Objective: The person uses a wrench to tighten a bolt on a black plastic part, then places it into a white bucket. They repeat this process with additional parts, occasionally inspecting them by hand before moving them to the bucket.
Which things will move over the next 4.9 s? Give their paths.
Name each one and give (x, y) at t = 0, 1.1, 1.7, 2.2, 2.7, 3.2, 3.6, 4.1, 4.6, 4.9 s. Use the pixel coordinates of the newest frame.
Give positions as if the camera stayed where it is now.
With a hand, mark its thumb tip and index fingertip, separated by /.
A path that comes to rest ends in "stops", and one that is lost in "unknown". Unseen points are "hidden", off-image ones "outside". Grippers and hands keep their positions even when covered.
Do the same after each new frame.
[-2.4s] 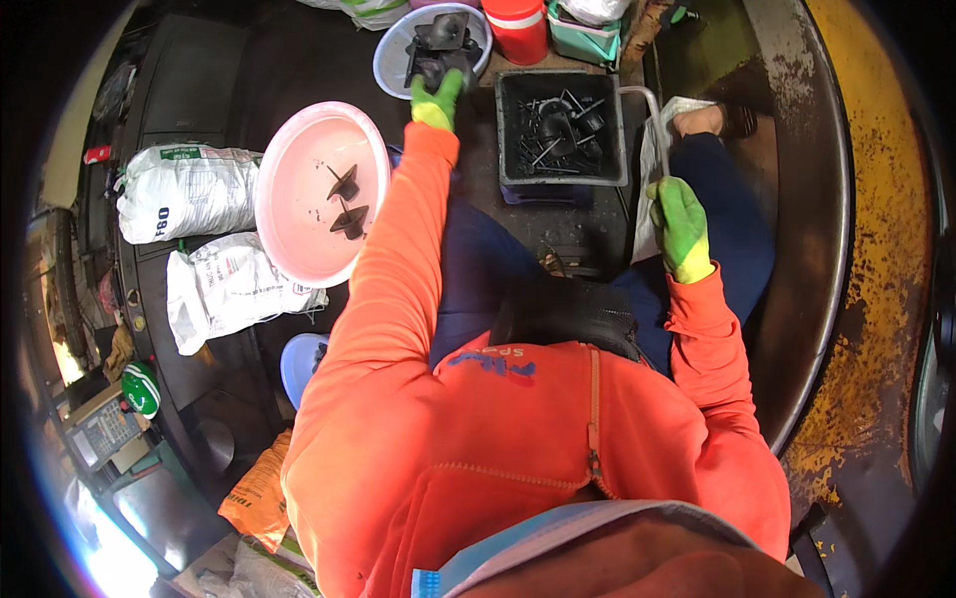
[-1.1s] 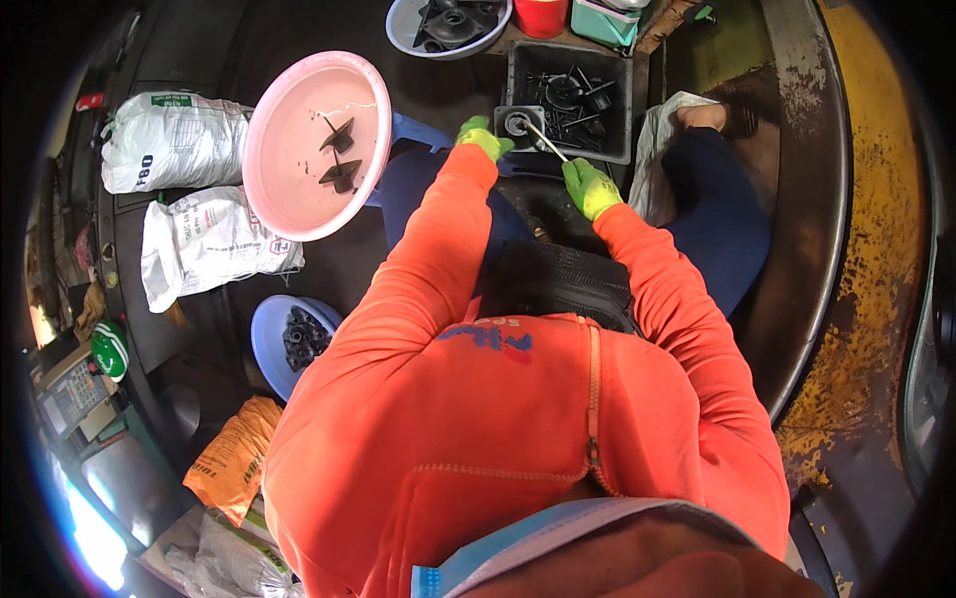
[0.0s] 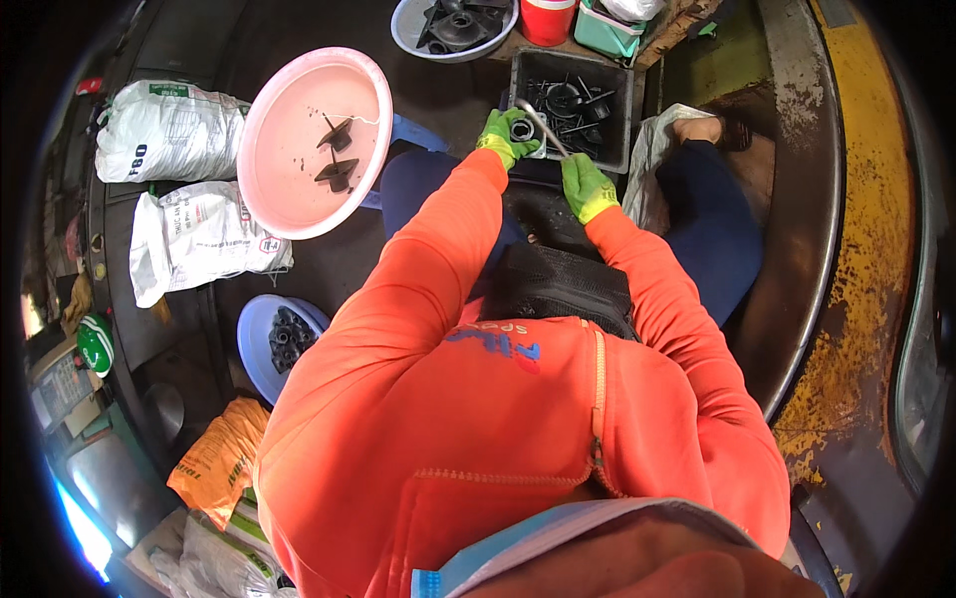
L-shaped metal wrench: (547, 130) (550, 134) (544, 141) (687, 120) (677, 119) (549, 140) (565, 129) (545, 135) (550, 147) (546, 140)
black plastic horn part: (523, 132) (524, 133) (520, 133) outside stops
black plastic horn part: (460, 27) (460, 27) (460, 27) (526, 62) (582, 101) (516, 130) (527, 130) stops
left hand: (535, 151)/(520, 120) (536, 150)/(525, 116) (533, 143)/(520, 119) (502, 20)/(501, 21) (571, 100)/(565, 102) (502, 140)/(493, 130) (537, 146)/(529, 113) stops
right hand: (564, 169)/(568, 172) (567, 170)/(571, 176) (568, 167)/(573, 173) (675, 168)/(660, 173) (671, 163)/(656, 169) (567, 164)/(569, 169) (570, 165)/(573, 167) (563, 164)/(568, 168) stops

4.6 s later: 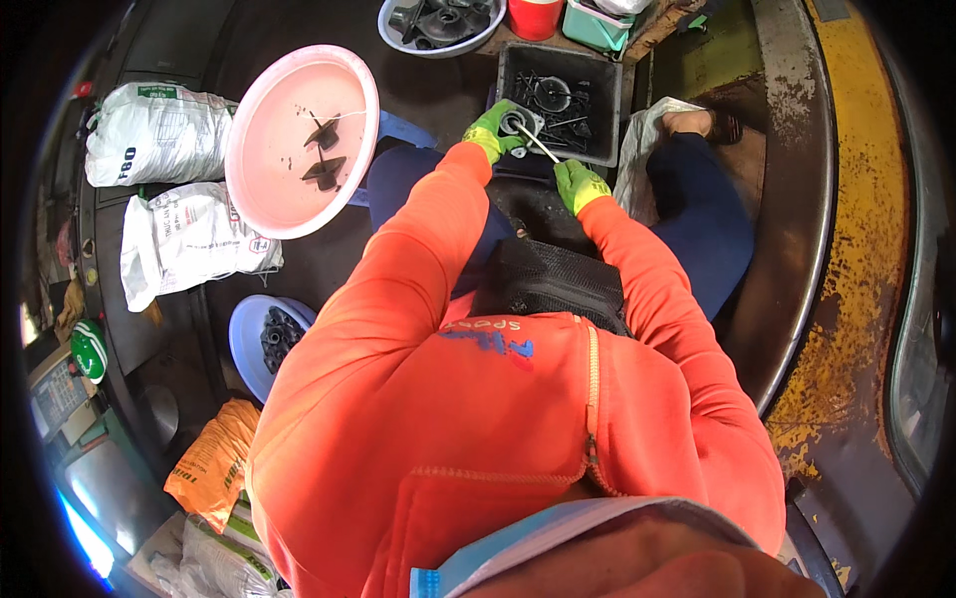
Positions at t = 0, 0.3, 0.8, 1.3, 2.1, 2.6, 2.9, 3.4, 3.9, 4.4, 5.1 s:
L-shaped metal wrench: (538, 142) (534, 135) (535, 149) (539, 151) (536, 139) (651, 113) (645, 114) (641, 115) (668, 109) (713, 15) hidden
black plastic horn part: (517, 127) (517, 126) (520, 129) (520, 130) (516, 124) (557, 116) stops
pale blue-white plastic basin: (441, 18) (441, 18) (441, 18) (441, 18) (441, 18) (441, 18) (435, 19) (421, 39) (548, 84) (557, 93) (565, 89)
left hand: (531, 146)/(523, 111) (528, 148)/(522, 108) (531, 147)/(524, 109) (530, 151)/(525, 113) (526, 136)/(516, 111) (428, 6)/(408, 7) (420, 54)/(424, 49) (409, 91)/(412, 78) (500, 142)/(504, 133) (516, 157)/(513, 144) (498, 123)/(474, 99)
right hand: (558, 164)/(562, 169) (554, 163)/(557, 168) (553, 170)/(556, 176) (554, 171)/(560, 177) (556, 163)/(558, 168) (652, 160)/(639, 173) (649, 157)/(634, 174) (643, 152)/(625, 164) (657, 143)/(636, 148) (698, 43)/(686, 42) (688, 3)/(714, 8)

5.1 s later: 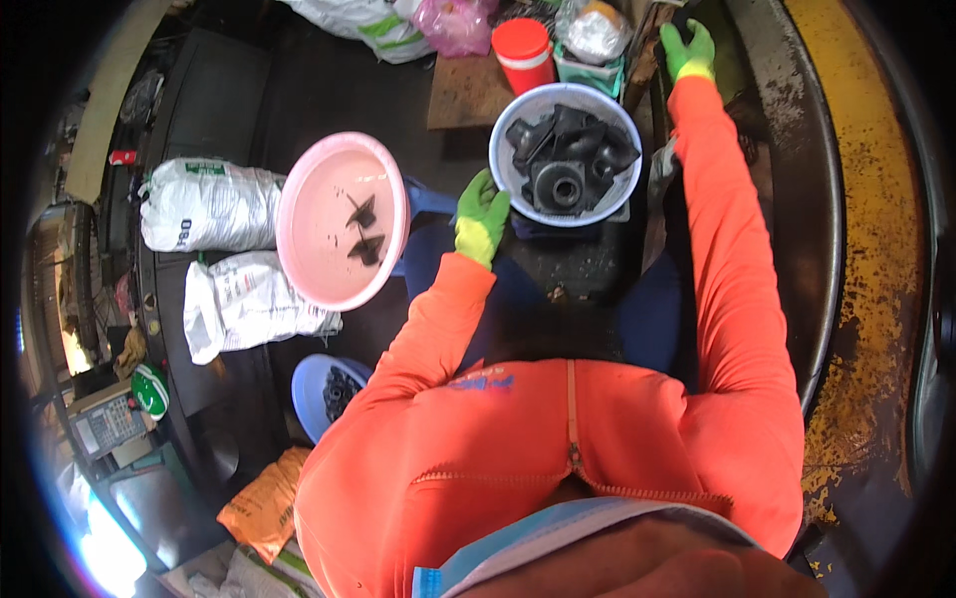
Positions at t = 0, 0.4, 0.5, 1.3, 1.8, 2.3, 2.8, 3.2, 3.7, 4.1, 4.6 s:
black plastic horn part: (560, 187) (567, 188) (563, 186) (624, 306) (609, 377) (619, 288) (608, 327) (633, 289) (623, 299) (594, 325) (614, 283)
dark-handled trimming knife: hidden (692, 60) (682, 153) hidden hidden hidden hidden hidden hidden hidden hidden
left hand: (509, 195)/(486, 174) (575, 209)/(570, 169) (570, 203)/(564, 168) (656, 315)/(641, 251) (609, 384)/(651, 356) (645, 300)/(644, 245) (626, 338)/(648, 299) (660, 295)/(652, 239) (649, 313)/(652, 260) (614, 339)/(645, 308) (642, 294)/(645, 245)
right hand: (665, 28)/(693, 23) (679, 72)/(687, 67) (678, 123)/(675, 112) (632, 261)/(622, 213) (602, 352)/(581, 301) (607, 254)/(619, 204) (594, 314)/(587, 259) (616, 253)/(618, 227) (593, 292)/(595, 243) (594, 314)/(574, 260) (582, 276)/(591, 236)

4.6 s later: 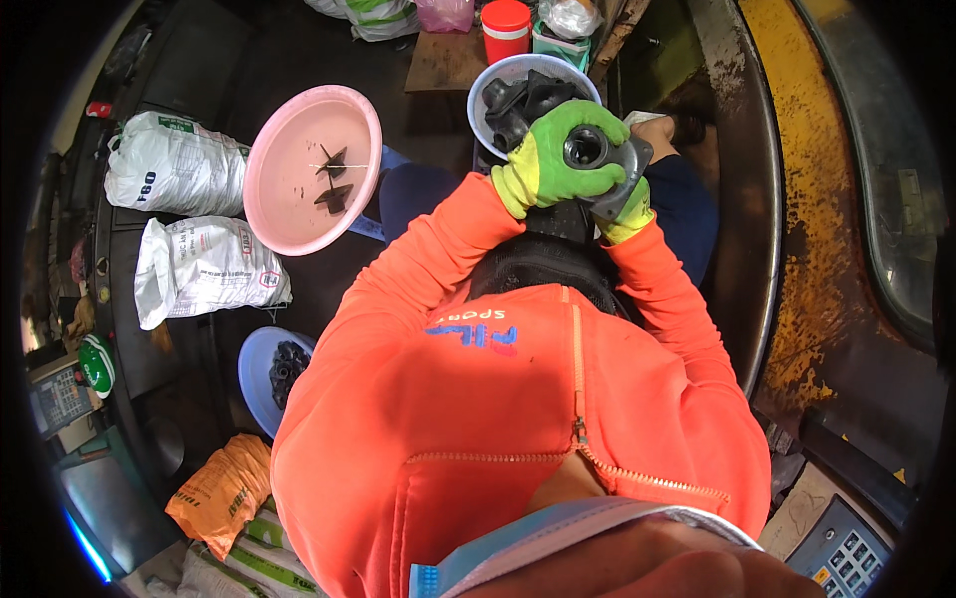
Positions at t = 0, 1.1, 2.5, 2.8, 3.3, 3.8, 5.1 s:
black plastic horn part: (597, 157) (644, 144) (640, 146) (640, 147) (639, 146) stops
left hand: (618, 177)/(618, 138) (590, 259)/(623, 245) (600, 263)/(629, 255) (594, 374)/(615, 366) (560, 413)/(633, 405) (523, 433)/(585, 387) (520, 384)/(701, 264)
right hand: (564, 169)/(572, 137) (644, 134)/(622, 124) (643, 160)/(629, 159) (642, 157)/(629, 156) (637, 149)/(626, 152) (639, 151)/(629, 155) (630, 152)/(619, 156)

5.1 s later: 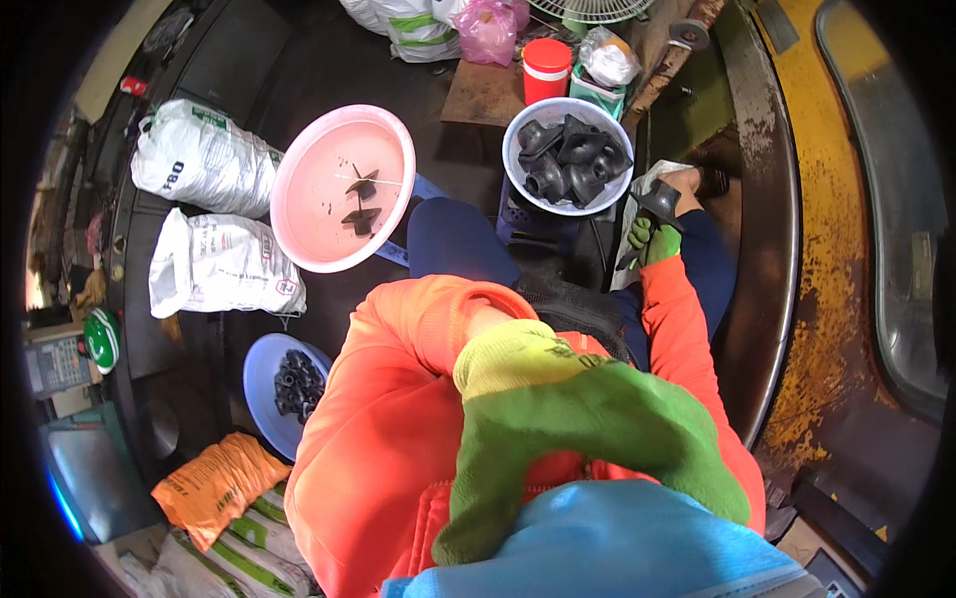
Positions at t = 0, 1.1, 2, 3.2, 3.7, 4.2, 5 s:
black plastic horn part: (659, 203) (647, 217) hidden (645, 202) (637, 181) (641, 163) (634, 181)
left hand: (564, 460)/(722, 380) (583, 475)/(636, 451) (639, 513)/(724, 479) (662, 229)/(658, 166) (648, 202)/(661, 166) (634, 192)/(650, 132) (646, 210)/(662, 173)
right hand: (656, 206)/(645, 209) (645, 208)/(629, 190) (647, 200)/(629, 192) (632, 188)/(625, 158) (604, 209)/(601, 163) (596, 183)/(604, 132) (604, 211)/(601, 157)

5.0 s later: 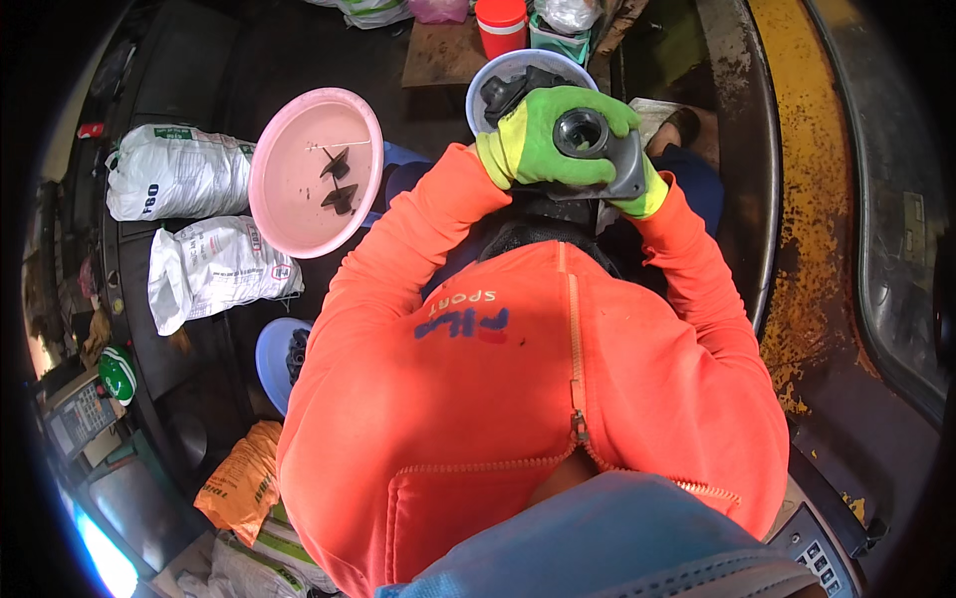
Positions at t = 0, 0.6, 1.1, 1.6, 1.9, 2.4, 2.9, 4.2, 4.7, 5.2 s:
black plastic horn part: (589, 147) (593, 131) (575, 196) (593, 134) (581, 143) (578, 201) (475, 71) (531, 128) (522, 106) (531, 114)
dark-handled trimming knife: hidden hidden hidden hidden hidden hidden (617, 160) (589, 142) (570, 143) (583, 199)
left hand: (603, 175)/(619, 135) (617, 154)/(616, 97) (569, 221)/(613, 193) (613, 157)/(611, 107) (602, 169)/(611, 123) (569, 225)/(609, 200) (503, 61)/(517, 40) (509, 99)/(551, 78) (512, 111)/(536, 56) (532, 136)/(532, 77)
right hand: (565, 175)/(556, 120) (569, 144)/(572, 97) (562, 188)/(552, 151) (561, 133)/(567, 98) (554, 165)/(551, 122) (579, 191)/(545, 184) (635, 112)/(592, 111) (586, 151)/(576, 126) (567, 138)/(551, 126) (570, 150)/(539, 160)

